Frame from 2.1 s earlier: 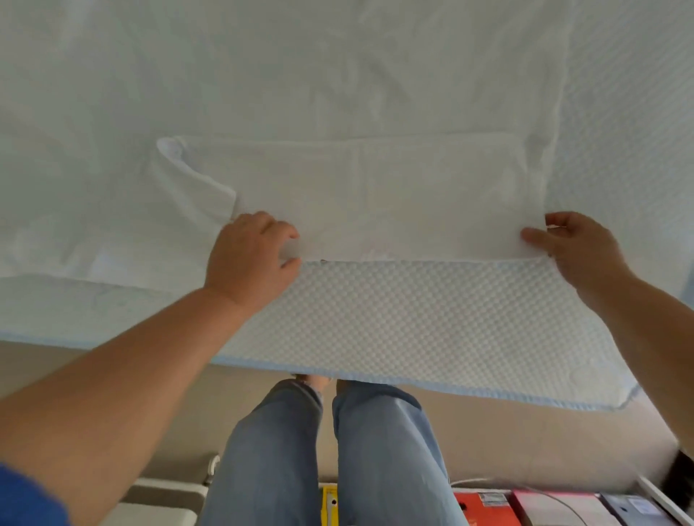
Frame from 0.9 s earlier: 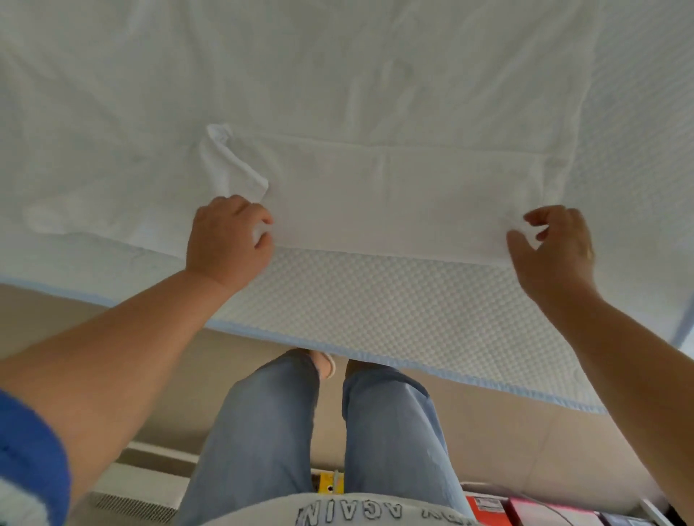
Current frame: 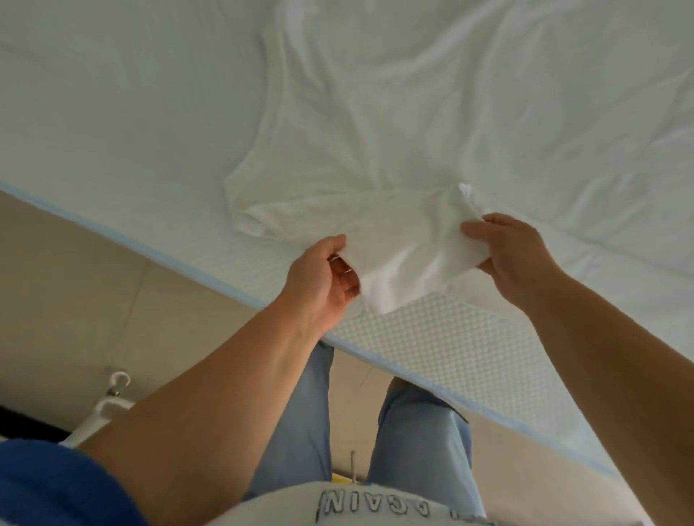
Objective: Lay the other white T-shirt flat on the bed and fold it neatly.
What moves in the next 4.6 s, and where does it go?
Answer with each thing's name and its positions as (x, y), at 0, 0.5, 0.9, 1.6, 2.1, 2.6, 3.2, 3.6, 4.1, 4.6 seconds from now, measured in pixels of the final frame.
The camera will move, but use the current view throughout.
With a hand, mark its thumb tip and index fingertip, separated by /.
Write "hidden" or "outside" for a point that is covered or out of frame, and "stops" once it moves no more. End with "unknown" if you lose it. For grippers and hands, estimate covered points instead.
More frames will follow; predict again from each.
white T-shirt: (531, 152) (540, 134) (545, 134) (535, 149) (536, 153) (531, 157) (505, 150) (494, 171) (489, 170) (504, 141)
left hand: (350, 245)/(358, 246) (359, 83)/(359, 97) (369, 167)/(358, 179) (348, 144)/(329, 138) (353, 137)/(329, 141) (346, 149)/(328, 144) (254, 203)/(235, 192) (252, 201)/(239, 215) (235, 229)/(214, 213) (224, 203)/(209, 191)
right hand: (459, 228)/(464, 228) (448, 161)/(452, 157) (439, 195)/(444, 189) (452, 173)/(446, 200) (454, 183)/(446, 190) (447, 179)/(441, 182) (391, 189)/(403, 162) (359, 272)/(369, 236) (351, 262)/(351, 256) (326, 174)/(331, 161)

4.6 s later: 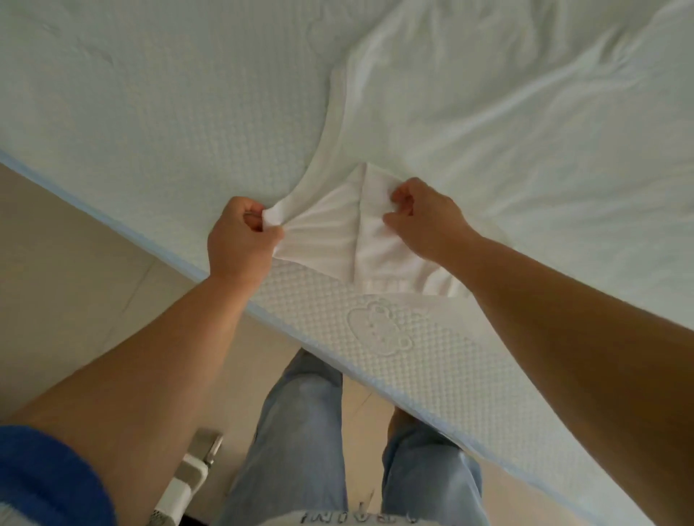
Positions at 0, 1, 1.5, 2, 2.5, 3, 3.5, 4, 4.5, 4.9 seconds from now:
white T-shirt: (575, 206) (569, 206) (629, 204) (602, 239) (595, 259) (583, 260) (563, 235) (561, 248) (577, 256) (570, 267)
left hand: (277, 227)/(264, 213) outside (427, 102)/(428, 89) (477, 155)/(453, 113) (390, 222)/(407, 220) (419, 136)/(405, 164) (398, 87)/(357, 70) (384, 43)/(382, 40) (548, 253)/(547, 237) (537, 226)/(541, 207)
right hand: (386, 211)/(390, 198) (643, 11)/(658, 13) (550, 197)/(572, 179) (513, 204)/(512, 200) (483, 263)/(474, 251) (531, 182)/(524, 186) (465, 181)/(477, 145) (423, 177)/(429, 133) (595, 298)/(596, 288) outside

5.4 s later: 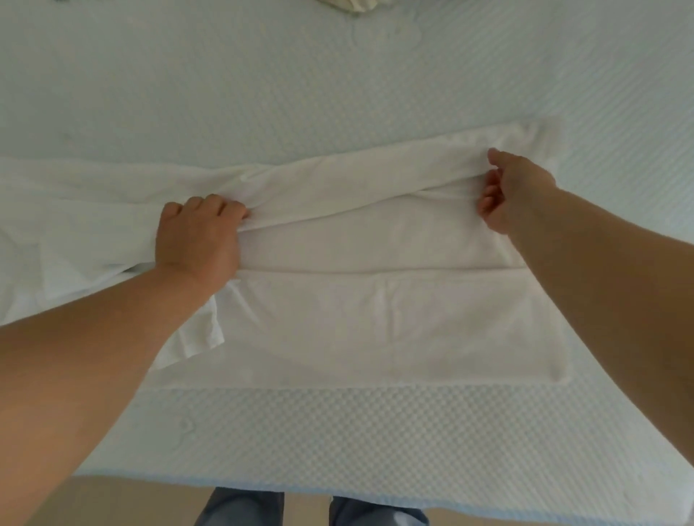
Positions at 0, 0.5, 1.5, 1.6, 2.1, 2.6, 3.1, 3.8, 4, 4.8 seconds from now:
white T-shirt: (276, 266) (263, 279) (278, 277) (277, 275) (278, 268) (292, 276) (286, 280) (294, 288) (293, 290) (280, 289)
left hand: (218, 230)/(226, 215) (187, 259)/(199, 257) (330, 194)/(320, 175) (334, 185)/(319, 182) (341, 178)/(319, 172) (335, 195)/(320, 173) (340, 367)/(339, 345) (317, 390)/(311, 369) (301, 379)/(298, 379) (336, 344)/(340, 311)
right hand: (477, 158)/(487, 166) (507, 272)/(520, 259) (554, 196)/(556, 185) (556, 192)/(558, 185) (537, 180)/(556, 169) (568, 213)/(591, 205) (553, 340)/(559, 343) (552, 361)/(571, 362) (554, 358)/(577, 358) (510, 333)/(521, 305)

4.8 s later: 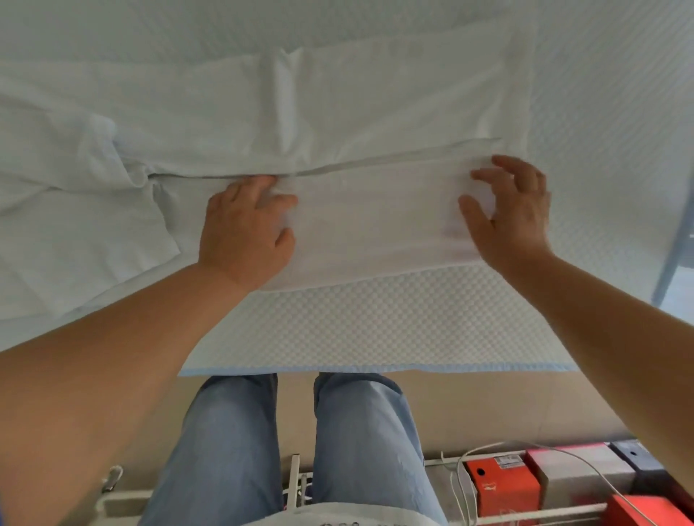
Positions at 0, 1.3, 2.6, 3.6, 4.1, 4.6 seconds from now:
white T-shirt: (206, 174) (238, 178) (197, 187) (152, 194) (175, 200) (195, 190)
left hand: (283, 231)/(287, 200) (308, 59)/(296, 44) (9, 255)/outside outside outside outside
right hand: (461, 200)/(475, 172) (535, 148)/(542, 169) (160, 225)/(204, 220) (124, 205)/(148, 193) (79, 138)/(73, 137) (131, 162)/(157, 132)

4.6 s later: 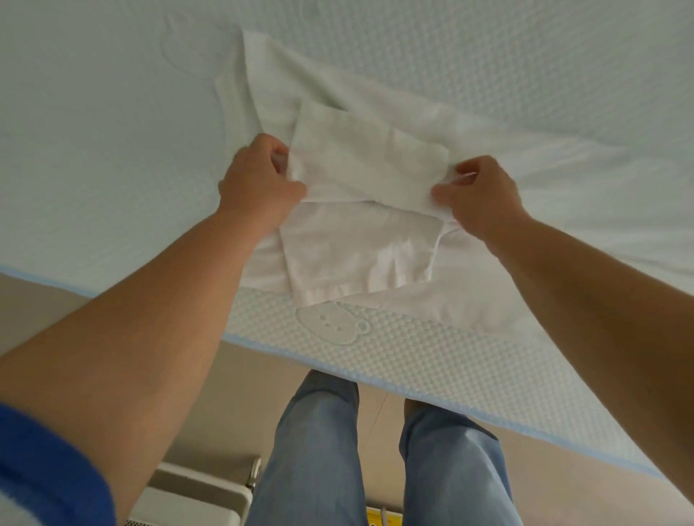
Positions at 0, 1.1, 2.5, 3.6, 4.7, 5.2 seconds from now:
white T-shirt: (510, 233) (484, 219) (460, 220) (444, 246) (453, 224) (474, 231)
left hand: (301, 183)/(285, 151) (265, 34)/(259, 48) (274, 290)/(257, 257) (222, 265)/(215, 278) (251, 230)/(244, 218) (295, 207)/(290, 194)
right hand: (433, 185)/(452, 165) (406, 83)/(410, 99) (327, 245)/(327, 192) (281, 215)/(255, 204) (300, 187)/(295, 178) (320, 183)/(323, 163)

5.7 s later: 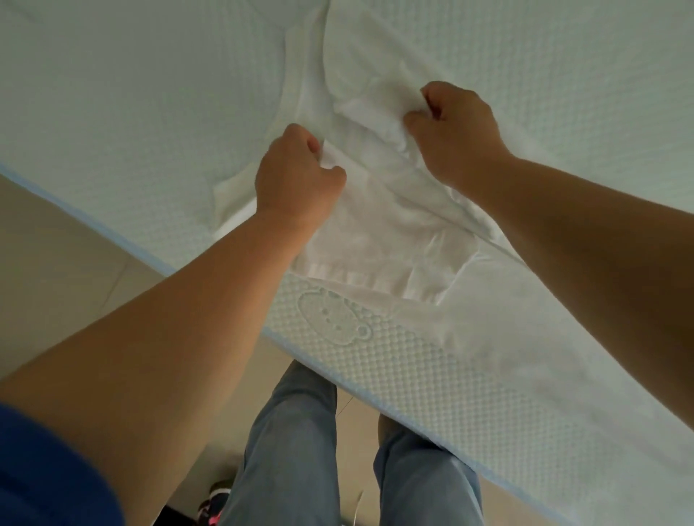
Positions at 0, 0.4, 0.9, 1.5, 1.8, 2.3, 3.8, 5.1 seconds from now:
white T-shirt: (520, 266) (512, 272) (518, 273) (553, 286) (553, 286) (553, 286) outside (488, 229)
left hand: (332, 162)/(315, 147) (323, 149)/(320, 137) (399, 260)/(410, 199) (361, 230)/(368, 199) (346, 210)/(355, 189) (453, 287)/(475, 229) (666, 270)/(653, 300) (470, 256)/(470, 220)
right hand: (417, 112)/(417, 126) (414, 116)/(419, 133) (379, 154)/(380, 126) (439, 257)/(467, 224) (470, 230)/(489, 223) (552, 325)/(564, 304) outside (540, 343)/(565, 324)

